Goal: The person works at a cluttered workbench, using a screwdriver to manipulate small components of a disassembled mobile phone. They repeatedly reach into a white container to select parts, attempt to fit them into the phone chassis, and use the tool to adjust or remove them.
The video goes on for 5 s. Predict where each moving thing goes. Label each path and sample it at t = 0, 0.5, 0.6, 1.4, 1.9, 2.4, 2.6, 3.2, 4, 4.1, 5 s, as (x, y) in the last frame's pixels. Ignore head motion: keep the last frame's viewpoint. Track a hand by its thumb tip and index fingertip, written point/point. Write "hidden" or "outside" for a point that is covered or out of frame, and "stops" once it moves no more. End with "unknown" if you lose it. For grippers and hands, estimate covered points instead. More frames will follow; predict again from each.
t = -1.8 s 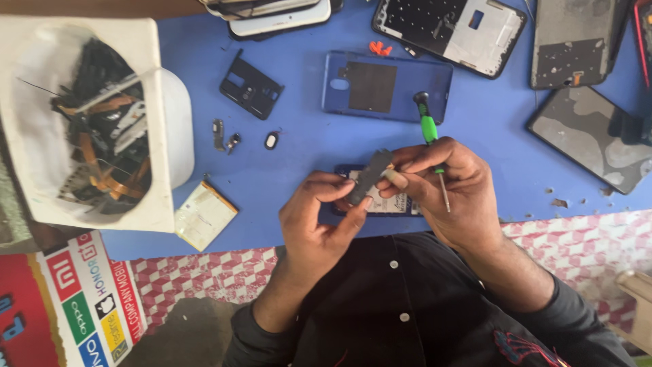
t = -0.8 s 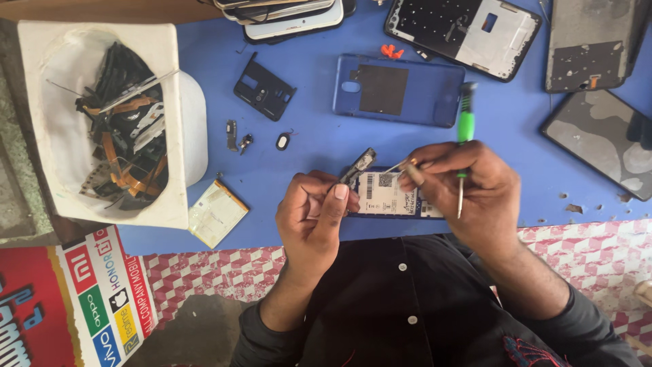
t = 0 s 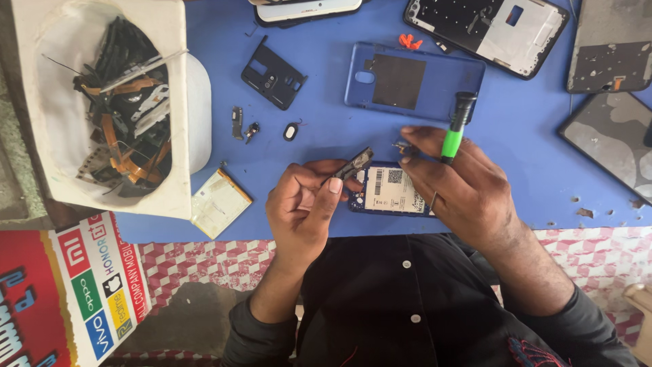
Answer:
green and black screwdriver: (451, 145) (521, 141) (504, 147) (452, 183) (497, 141) (493, 125) (496, 122) (509, 120) (505, 120) (506, 120) (525, 127)
black phone speaker module: (351, 165) (373, 170) (376, 173) (374, 187) (376, 177) (369, 172) (370, 172) (370, 173) (369, 170) (370, 171) (363, 180)
left hand: (334, 180)/(325, 188) (358, 183)/(344, 192) (360, 184)/(346, 193) (366, 189)/(350, 198) (358, 187)/(346, 194) (351, 186)/(338, 188) (352, 185)/(340, 189) (352, 186)/(339, 188) (348, 183)/(339, 186) (346, 182)/(339, 186) (338, 188)/(334, 186)
right hand: (406, 166)/(414, 162) (436, 154)/(461, 156) (420, 164)/(446, 163) (392, 188)/(409, 190) (431, 159)/(450, 163) (447, 151)/(447, 150) (444, 150)/(450, 148) (435, 153)/(457, 151) (446, 150)/(457, 151) (445, 149)/(456, 150) (541, 224)/(492, 161)

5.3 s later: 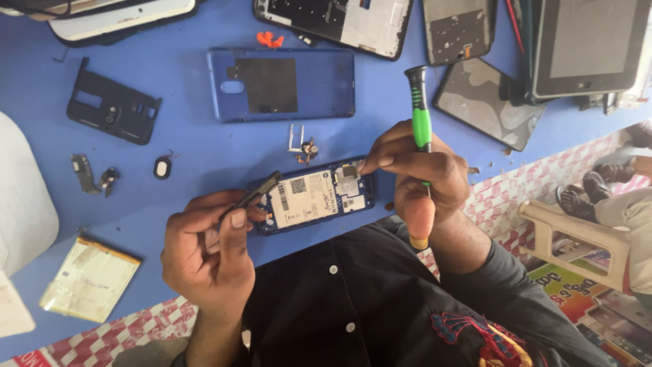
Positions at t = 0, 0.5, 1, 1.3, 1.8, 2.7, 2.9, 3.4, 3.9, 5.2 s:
green and black screwdriver: (422, 127) (416, 115) (384, 127) (374, 139) (369, 143) (410, 178) (417, 203) (325, 230) (294, 210) (380, 133)
black phone speaker module: (257, 194) (248, 190) (262, 186) (292, 191) (300, 196) (234, 213) (227, 215) (229, 216) (244, 204) (255, 220)
left hand: (236, 210)/(223, 207) (239, 210)/(213, 196) (256, 204)/(236, 192) (270, 206)/(256, 190) (301, 218)/(278, 190) (215, 225)/(215, 173) (207, 228)/(206, 173) (214, 226)/(205, 171) (235, 212)/(226, 184) (282, 248)/(248, 247)
right hand: (423, 236)/(392, 159) (402, 156)/(392, 144) (351, 160)/(354, 154) (322, 206)/(339, 167) (318, 201)/(332, 171) (423, 242)/(414, 172) (450, 258)/(419, 201) (329, 236)/(312, 211) (320, 224)/(292, 208) (370, 132)/(373, 117)

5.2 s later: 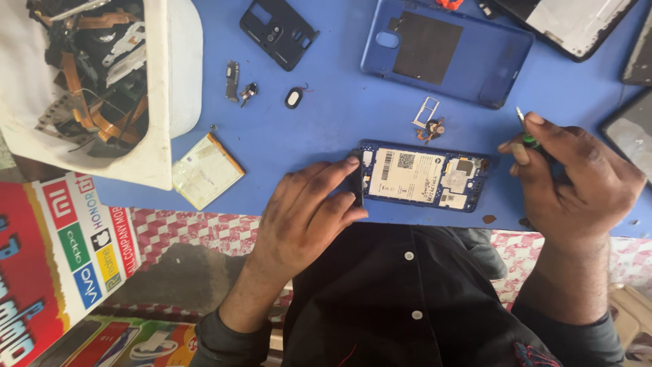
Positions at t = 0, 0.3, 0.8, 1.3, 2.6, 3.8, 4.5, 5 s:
green and black screwdriver: (529, 139) (524, 141) (398, 230) (379, 219) (392, 216) (463, 239) (530, 199) (581, 168)
black phone speaker module: (356, 178) (354, 178) (350, 179) (357, 184) (273, 159) (254, 166) (362, 182) (361, 179)
left hand: (368, 216)/(341, 201) (363, 211)/(351, 158) (358, 216)/(346, 153) (366, 211)/(360, 157) (249, 206)/(269, 129) (214, 206)/(272, 149) (366, 217)/(366, 158) (362, 211)/(366, 149)
right hand: (516, 133)/(530, 118) (513, 136)/(528, 123) (411, 217)/(388, 197) (397, 209)/(373, 189) (409, 197)/(375, 182) (435, 201)/(442, 187) (626, 162)/(600, 147) (557, 141)/(553, 133)

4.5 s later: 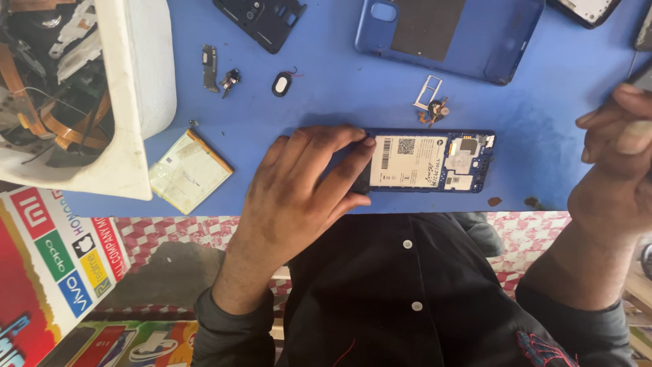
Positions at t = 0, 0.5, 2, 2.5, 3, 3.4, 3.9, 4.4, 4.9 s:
green and black screwdriver: (539, 177) (590, 142) (500, 220) (492, 211) stops
left hand: (366, 207)/(365, 145) (363, 201)/(365, 135) (358, 209)/(356, 137) (358, 201)/(369, 146) (359, 202)/(364, 153) (370, 203)/(367, 148) (350, 195)/(368, 152) (356, 203)/(363, 154) (357, 198)/(362, 152)
right hand: (635, 133)/(605, 118) (565, 115)/(560, 106) (441, 227)/(482, 166) (442, 209)/(473, 159) (439, 204)/(472, 156) stops

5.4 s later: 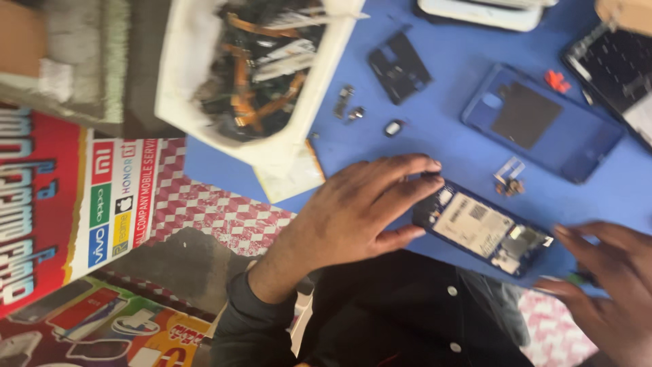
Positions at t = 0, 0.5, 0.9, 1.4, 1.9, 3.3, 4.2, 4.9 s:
green and black screwdriver: (579, 277) (643, 208) (651, 205) (649, 206) (640, 200) (627, 192) (623, 195) (624, 197)
black phone speaker module: (425, 207) (246, 148) hidden hidden hidden hidden hidden hidden
flat silver metal plate: hidden (282, 56) (282, 56) (316, 36) (299, 53) stops
left hand: (418, 240)/(433, 182) (267, 179)/(226, 117) (250, 101)/(247, 78) (260, 74)/(247, 71) (245, 83)/(228, 89) (212, 85)/(206, 87) (166, 70)/(175, 48) (248, 129)/(237, 100)
right hand: (539, 288)/(564, 247) (626, 210)/(618, 184) (630, 194)/(644, 176) (621, 191)/(629, 174) (613, 197)/(630, 172) (600, 185)/(610, 169) (597, 192)/(609, 164) (605, 192)/(611, 181)

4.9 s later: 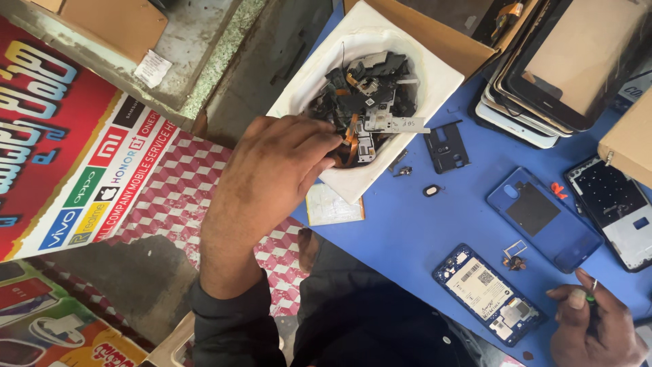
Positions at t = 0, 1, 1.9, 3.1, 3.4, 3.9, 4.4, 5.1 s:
green and black screwdriver: (591, 300) (584, 293) stops
flat silver metal plate: (394, 124) (343, 144) (360, 144) stops
black plastic cover piece: hidden hidden (360, 52) (332, 122) hidden hidden hidden hidden
black and silver phone bracket: hidden hidden hidden hidden hidden hidden (346, 54) (341, 85)
left hand: (332, 164)/(333, 141) (330, 134)/(333, 114) (355, 57)/(349, 52) (325, 112)/(322, 83) (337, 101)/(344, 72) (368, 61)/(368, 65) (344, 59)/(340, 43) (328, 81)/(321, 70)
right hand: (577, 292)/(581, 285) (572, 285)/(580, 273) (567, 281)/(574, 274) (568, 290)/(573, 281) (568, 286)/(573, 278) (569, 282)/(576, 273) stops

